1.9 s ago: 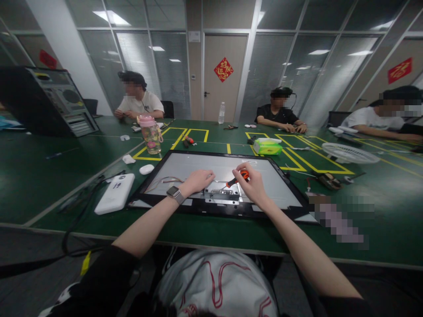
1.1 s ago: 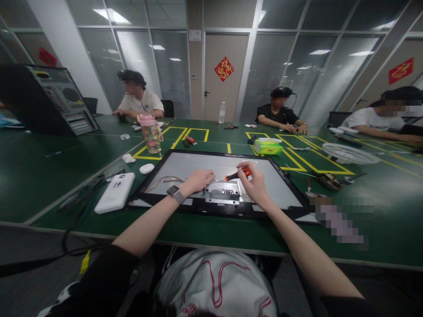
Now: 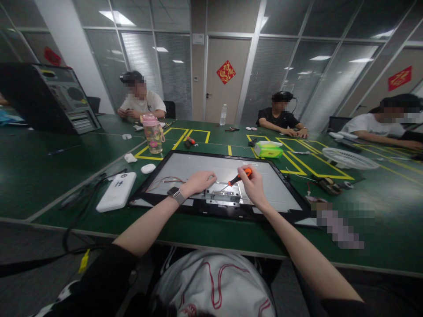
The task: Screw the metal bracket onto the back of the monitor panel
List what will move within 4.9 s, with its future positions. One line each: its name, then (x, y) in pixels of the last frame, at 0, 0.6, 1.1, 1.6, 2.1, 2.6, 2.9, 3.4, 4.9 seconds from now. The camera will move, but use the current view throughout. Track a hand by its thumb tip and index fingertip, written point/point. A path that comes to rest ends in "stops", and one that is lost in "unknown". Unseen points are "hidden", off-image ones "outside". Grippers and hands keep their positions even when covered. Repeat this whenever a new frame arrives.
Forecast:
orange and black screwdriver: (235, 180) (229, 180) (219, 172) (222, 174) (222, 172) (223, 172) (224, 173) (232, 173) (241, 175)
right hand: (239, 169)/(240, 174) (230, 171)/(232, 175) (218, 161)/(214, 162) (227, 162)/(217, 158) (224, 162)/(223, 158) (225, 163)/(223, 158) (226, 167)/(222, 159) (233, 163)/(234, 166) (235, 167)/(238, 156)

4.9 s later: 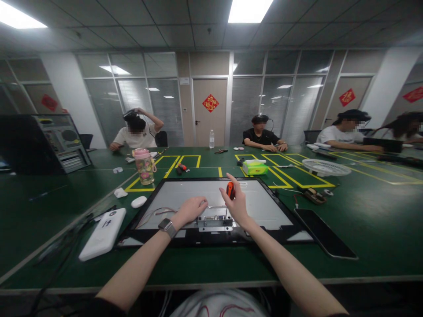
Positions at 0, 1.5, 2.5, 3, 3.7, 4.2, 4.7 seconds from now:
right hand: (222, 189)/(225, 179) (236, 182)/(228, 179) (229, 184)/(225, 184) (233, 183)/(227, 181) (235, 182)/(228, 180) (231, 184)/(225, 182) unknown

